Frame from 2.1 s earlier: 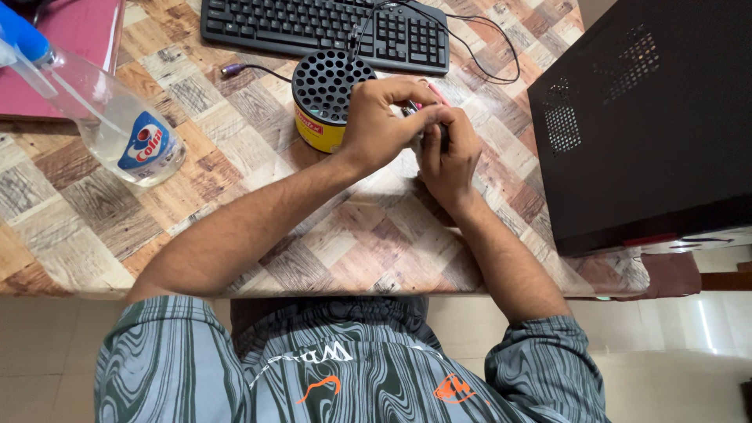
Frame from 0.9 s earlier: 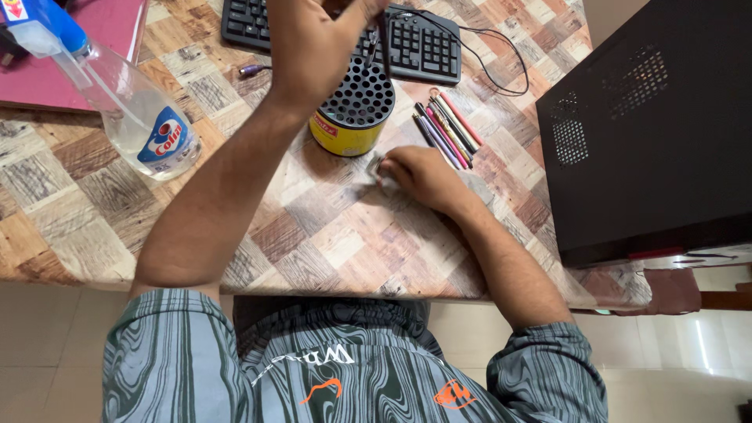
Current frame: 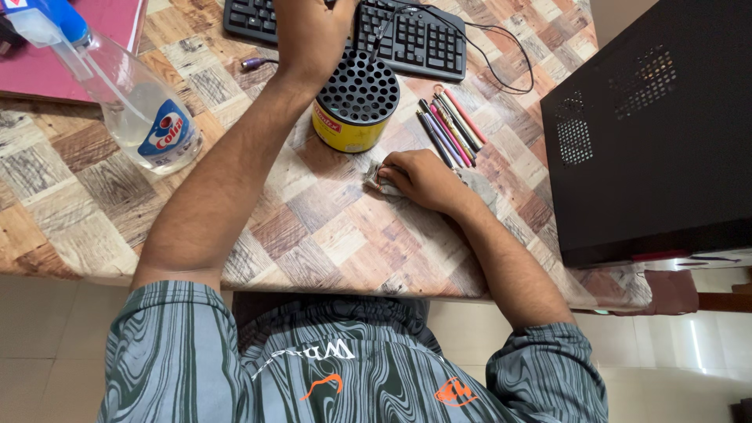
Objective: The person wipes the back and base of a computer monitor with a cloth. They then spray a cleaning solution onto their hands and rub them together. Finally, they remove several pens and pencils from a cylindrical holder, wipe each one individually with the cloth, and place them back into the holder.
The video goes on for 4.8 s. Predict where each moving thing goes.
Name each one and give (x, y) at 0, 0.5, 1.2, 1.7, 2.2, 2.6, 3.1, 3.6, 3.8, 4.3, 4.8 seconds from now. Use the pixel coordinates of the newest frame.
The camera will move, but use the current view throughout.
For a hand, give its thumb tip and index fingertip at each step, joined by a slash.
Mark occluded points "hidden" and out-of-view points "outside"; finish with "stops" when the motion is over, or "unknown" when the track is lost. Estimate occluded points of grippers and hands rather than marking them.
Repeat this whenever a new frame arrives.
grey cleaning cloth: (377, 177) (377, 179) (378, 178) (377, 178) (378, 178) (378, 178) (398, 154) (396, 156) (396, 156) (388, 161) (387, 164)
yellow and black pen: (356, 29) (355, 39) (355, 34) hidden hidden hidden (367, 7) (360, 13) (352, 31) hidden hidden
left hand: outside/(345, 14) outside outside/(344, 9) outside/(349, 4) outside outside/(367, 10) (370, 11)/(364, 6) (364, 32)/(351, 15) (361, 31)/(341, 4) (353, 25)/(351, 10) (358, 15)/(364, 4)
right hand: (381, 173)/(384, 171) (381, 174)/(385, 172) (381, 174)/(386, 172) (381, 174)/(385, 171) (381, 174)/(384, 170) (380, 174)/(385, 171) (408, 143)/(408, 139) (404, 147)/(405, 140) (405, 147)/(404, 140) (394, 157)/(396, 147) (392, 161)/(394, 150)

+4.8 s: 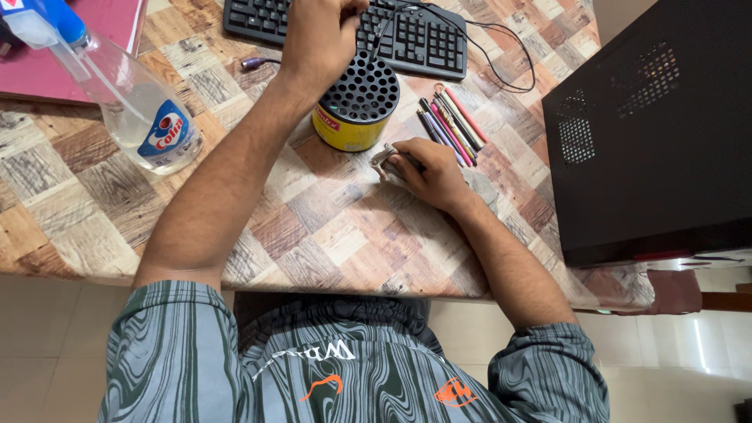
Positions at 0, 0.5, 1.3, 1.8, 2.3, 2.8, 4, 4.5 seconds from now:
grey cleaning cloth: (387, 163) (386, 165) (385, 167) (481, 163) (481, 157) (475, 156) (433, 143) (448, 142)
black pen with silver trim: (428, 127) (428, 127) (428, 127) (428, 127) (428, 127) (421, 127) hidden (429, 17)
left hand: (357, 14)/(364, 2) (363, 19)/(369, 6) outside/(354, 13) (419, 58)/(421, 55) (435, 170)/(446, 161) (435, 168)/(441, 165) (446, 115)/(447, 105) (425, 30)/(420, 28)
right hand: (392, 161)/(394, 149) (391, 161)/(394, 150) (391, 164)/(394, 153) (523, 103)/(510, 103) (521, 94)/(505, 101) (520, 103)/(502, 105) (448, 124)/(435, 124) (466, 111)/(455, 109)

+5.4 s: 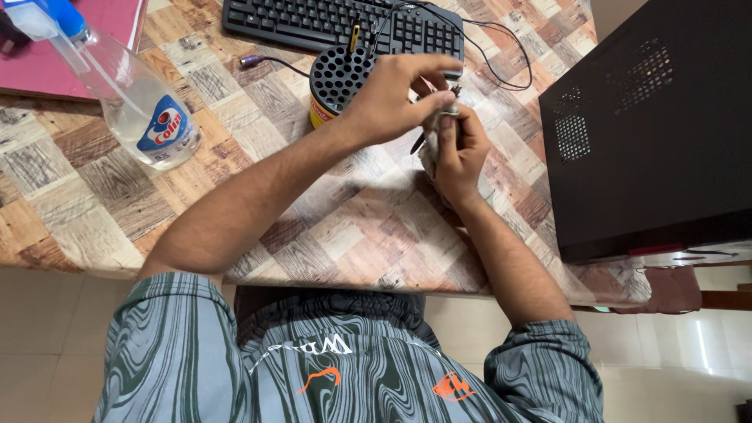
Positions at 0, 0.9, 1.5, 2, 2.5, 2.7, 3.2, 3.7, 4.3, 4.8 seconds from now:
grey cleaning cloth: (431, 150) (434, 144) (422, 138) (371, 167) (371, 169) (372, 167) (370, 167) (456, 156) (466, 152) (464, 150)
black pen with silver trim: (432, 123) (474, 88) (438, 94) hidden hidden hidden hidden (332, 45) stops
purple pen: (434, 127) (434, 127) (434, 127) (434, 127) (434, 127) (434, 127) (434, 127) (434, 127) (434, 127) (425, 113)
left hand: (449, 95)/(455, 73) (472, 97)/(473, 86) (455, 68)/(454, 51) unknown
right hand: (450, 117)/(442, 110) (453, 121)/(441, 126) (428, 127)/(420, 132) (377, 166)/(375, 159) (378, 167)/(377, 160) (378, 167)/(377, 160) (379, 168)/(378, 160) (477, 118)/(467, 117) (504, 102)/(490, 94) (494, 106)/(486, 99)

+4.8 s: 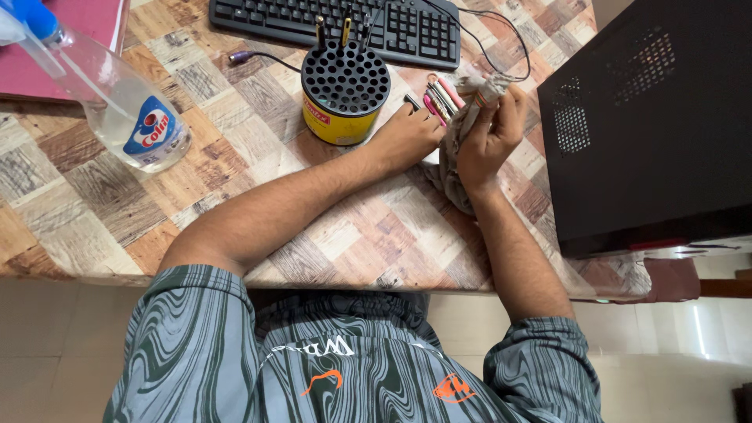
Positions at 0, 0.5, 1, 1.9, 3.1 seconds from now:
grey cleaning cloth: (459, 141) (468, 141) (448, 145) (426, 130) (426, 134)
purple pen: (414, 106) (459, 71) (451, 79) (426, 103) (411, 83)
left hand: (428, 137)/(434, 134) (450, 82)/(453, 73) (446, 99)/(454, 104) (450, 77)/(449, 72) (427, 46)/(424, 46)
right hand: (491, 94)/(482, 87) (512, 94)/(498, 88) (466, 101)/(466, 91) (440, 111)/(440, 102) (437, 114)/(434, 110)

